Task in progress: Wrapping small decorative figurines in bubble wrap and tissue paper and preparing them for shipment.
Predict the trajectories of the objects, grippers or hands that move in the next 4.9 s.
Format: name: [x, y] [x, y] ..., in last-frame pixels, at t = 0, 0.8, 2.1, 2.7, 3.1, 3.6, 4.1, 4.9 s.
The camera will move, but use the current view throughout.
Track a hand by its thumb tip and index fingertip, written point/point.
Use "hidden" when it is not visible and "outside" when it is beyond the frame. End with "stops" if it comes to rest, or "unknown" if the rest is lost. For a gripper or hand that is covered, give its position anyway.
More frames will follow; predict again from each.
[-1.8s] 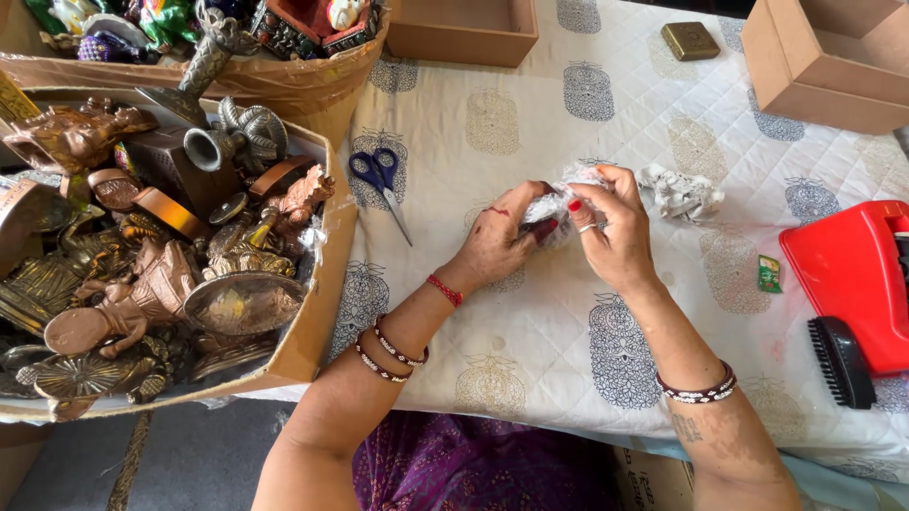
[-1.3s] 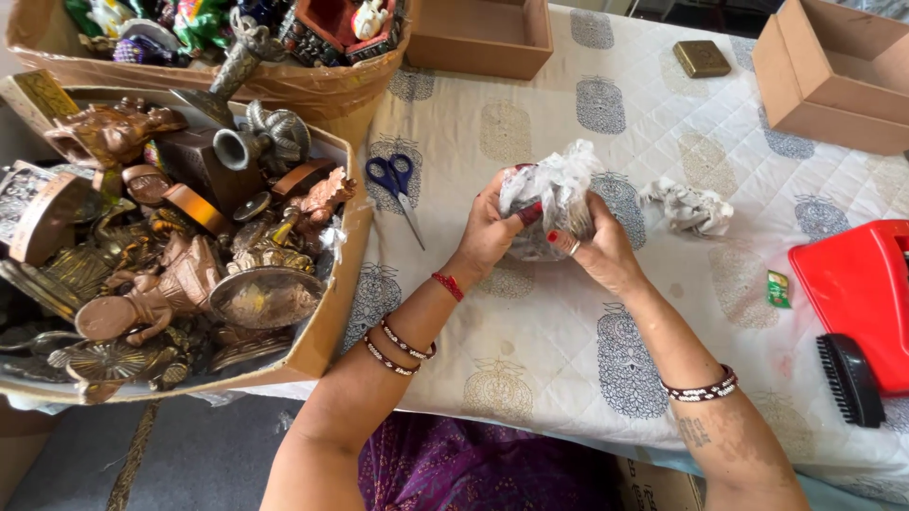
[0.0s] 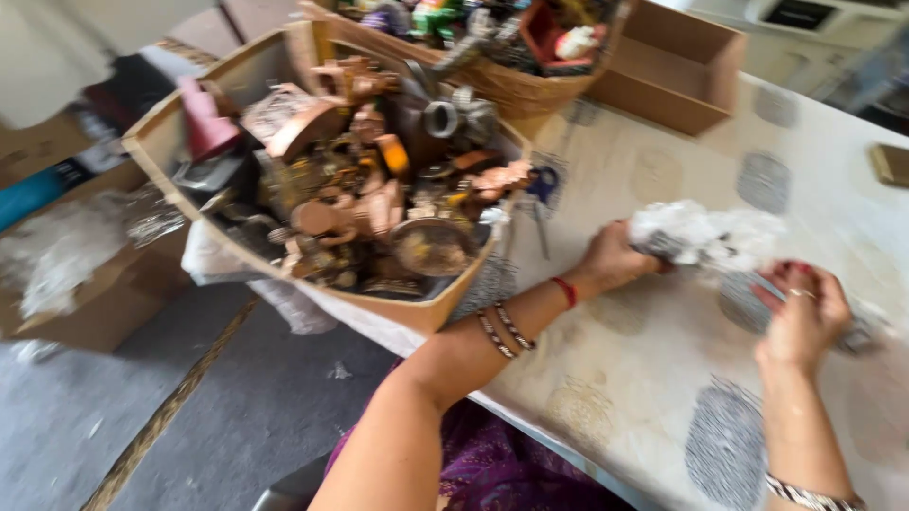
metal figurine in clear bubble wrap: [699, 238] [695, 296] [674, 292] [665, 289] [668, 299] [700, 279] [696, 280] [711, 290]
left hand: [669, 268]/[668, 238] [669, 314]/[682, 265] [643, 256]/[637, 248] [625, 228]/[640, 214] [683, 241]/[656, 203] [662, 326]/[669, 288] [675, 295]/[679, 281] [681, 293]/[691, 275]
right hand: [807, 267]/[798, 267] [750, 296]/[750, 291] [687, 313]/[701, 313] [691, 309]/[702, 323] [689, 308]/[711, 303] [731, 308]/[732, 305] [709, 308]/[726, 310] [768, 285]/[768, 290]

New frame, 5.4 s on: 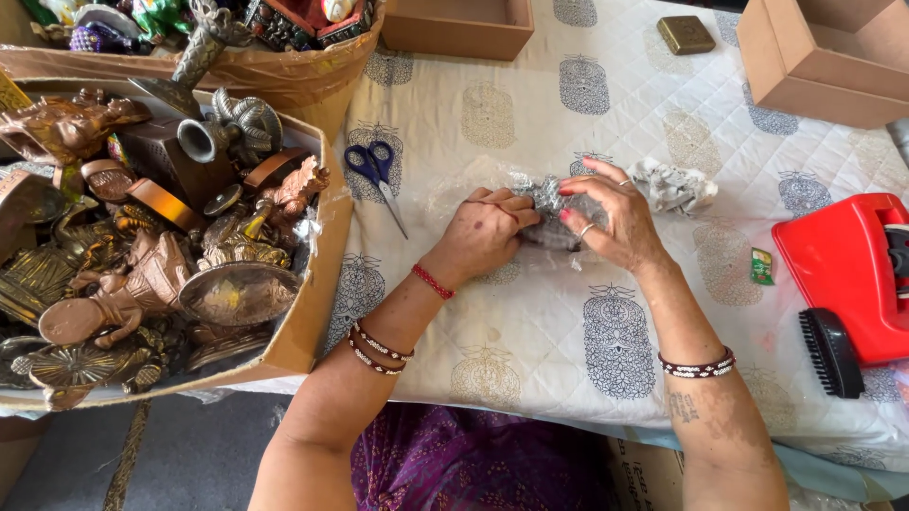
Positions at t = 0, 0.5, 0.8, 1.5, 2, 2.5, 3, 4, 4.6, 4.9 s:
metal figurine in clear bubble wrap: [550, 213] [539, 213] [535, 222] [545, 225] [550, 237] [557, 243] [553, 233] [548, 216] [518, 214] [532, 166]
left hand: [512, 236]/[535, 221] [560, 275]/[559, 250] [516, 192]/[503, 162] [542, 228]/[512, 237] [573, 184]/[537, 218] [551, 213]/[566, 193] [561, 218]/[529, 189] [553, 209]/[539, 170] [543, 185]/[536, 174] [503, 130]/[506, 123]
right hand: [570, 217]/[565, 192] [588, 228]/[573, 224] [584, 235]/[575, 235] [563, 243]/[567, 231] [566, 244]/[561, 229] [584, 219]/[578, 203] [580, 222]/[579, 208] [576, 208]/[573, 202] [552, 222]/[544, 210] [610, 194]/[606, 163]

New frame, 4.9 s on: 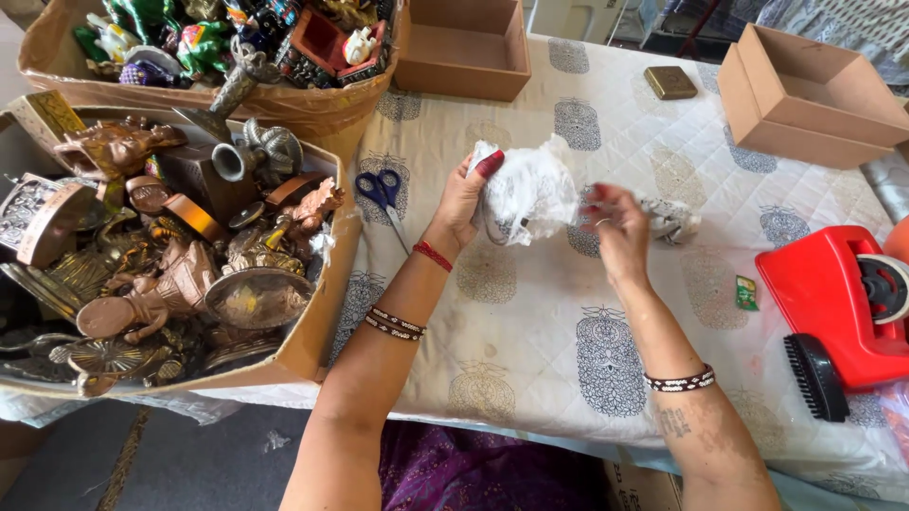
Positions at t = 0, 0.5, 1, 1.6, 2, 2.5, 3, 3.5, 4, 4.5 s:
metal figurine in clear bubble wrap: [525, 190] [556, 204] [558, 209] [562, 246] [549, 234] [528, 231] [524, 230] [536, 229] [527, 226] [526, 227]
left hand: [498, 158]/[502, 152] [543, 191]/[524, 177] [554, 216]/[553, 192] [554, 245]/[560, 220] [543, 225]/[547, 206] [541, 214]/[535, 200] [541, 217]/[530, 202] [537, 212]/[529, 196] [541, 215]/[527, 196] [535, 211]/[519, 192]
right hand: [599, 217]/[595, 189] [564, 214]/[574, 197] [578, 222]/[588, 221] [585, 219]/[579, 207] [601, 207]/[607, 203] [550, 232]/[548, 223] [551, 246]/[541, 233] [577, 216]/[571, 221] [562, 226]/[565, 222] [566, 235]/[557, 224]

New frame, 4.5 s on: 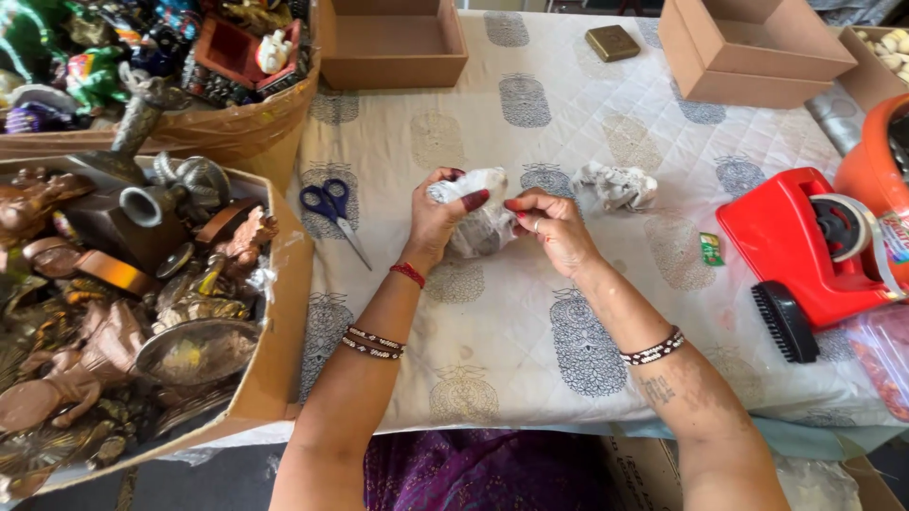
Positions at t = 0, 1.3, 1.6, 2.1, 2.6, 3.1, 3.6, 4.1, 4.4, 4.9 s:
metal figurine in clear bubble wrap: [479, 213] [491, 218] [496, 220] [492, 222] [484, 205] [497, 207] [500, 205] [493, 201] [498, 206] [483, 202]
left hand: [484, 196]/[466, 178] [512, 210]/[468, 167] [513, 208]/[479, 186] [498, 190]/[490, 184] [490, 187]/[474, 172] [505, 201]/[490, 178] [515, 215]/[488, 176] [511, 210]/[487, 176] [511, 210]/[486, 177] [492, 193]/[469, 170]
right hand: [520, 215]/[509, 205] [514, 214]/[509, 195] [520, 210]/[516, 191] [518, 210]/[516, 204] [521, 208]/[511, 196] [520, 208]/[530, 170] [528, 211]/[533, 196] [526, 211]/[520, 188] [523, 203]/[524, 166] [534, 204]/[524, 191]

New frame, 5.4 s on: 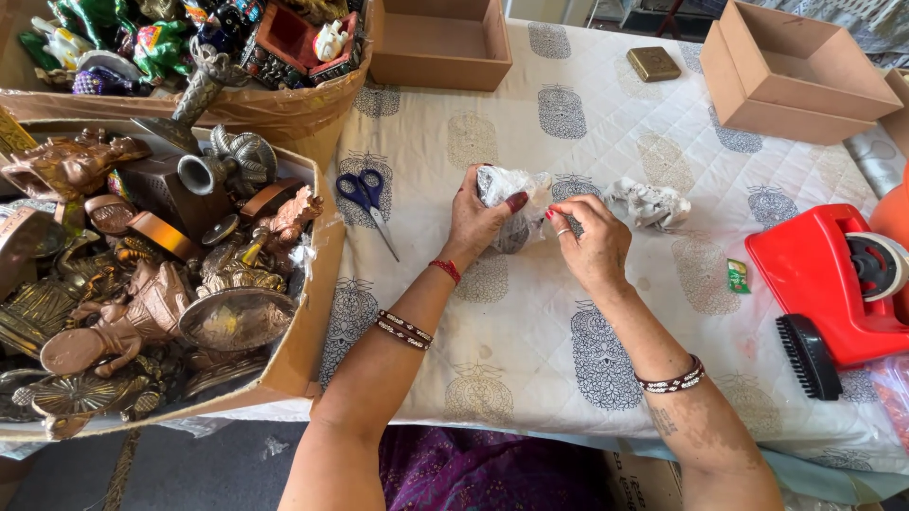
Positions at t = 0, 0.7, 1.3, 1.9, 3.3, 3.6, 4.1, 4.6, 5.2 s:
metal figurine in clear bubble wrap: [513, 206] [516, 204] [525, 209] [526, 207] [512, 228] [527, 232] [539, 235] [534, 243] [515, 224]
left hand: [524, 197]/[502, 174] [530, 199]/[505, 173] [533, 205]/[513, 174] [523, 201]/[499, 157] [550, 231]/[547, 210] [558, 245]/[555, 229] [530, 213]/[501, 198] [534, 240]/[506, 193] [501, 197]/[507, 177]
right hand: [554, 216]/[557, 208] [562, 209]/[565, 206] [576, 200]/[574, 199] [581, 196]/[579, 197] [581, 200]/[582, 199] [620, 181]/[614, 186] [596, 200]/[592, 203] [587, 198]/[581, 202] [596, 190]/[589, 195]

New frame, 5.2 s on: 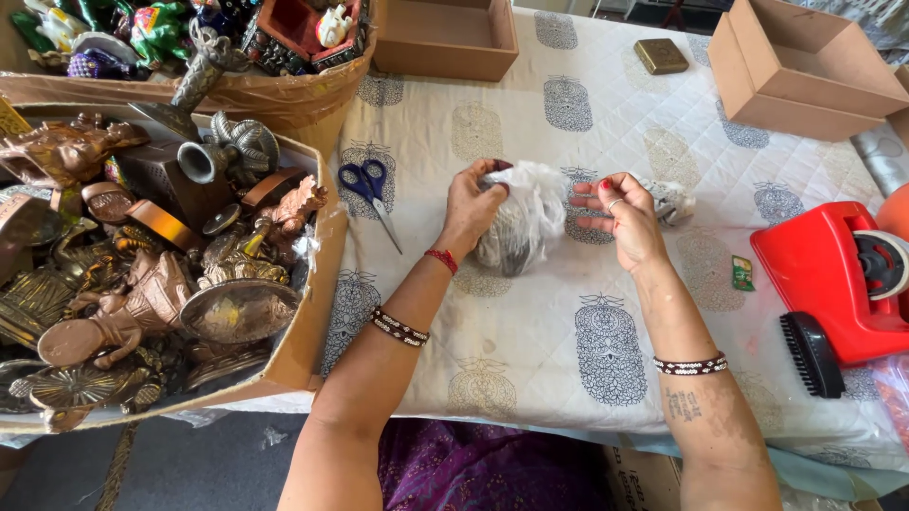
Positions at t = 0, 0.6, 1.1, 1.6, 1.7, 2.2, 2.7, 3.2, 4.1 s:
metal figurine in clear bubble wrap: [518, 217] [528, 218] [537, 236] [581, 216] [582, 218] [576, 221] [543, 199] stops
left hand: [505, 189]/[511, 169] [509, 217]/[529, 171] [527, 222]/[539, 206] [542, 240]/[582, 214] [545, 244]/[584, 221] [567, 236]/[574, 189] [532, 203]/[542, 191] [539, 205]/[540, 192] [540, 204]/[539, 187]
right hand: [601, 183]/[594, 189] [578, 194]/[581, 193] [578, 194]/[583, 197] [614, 186]/[622, 188] [613, 190]/[621, 188] [602, 191]/[610, 197] [557, 208]/[562, 212] [553, 215]/[560, 216] [560, 205]/[560, 202]

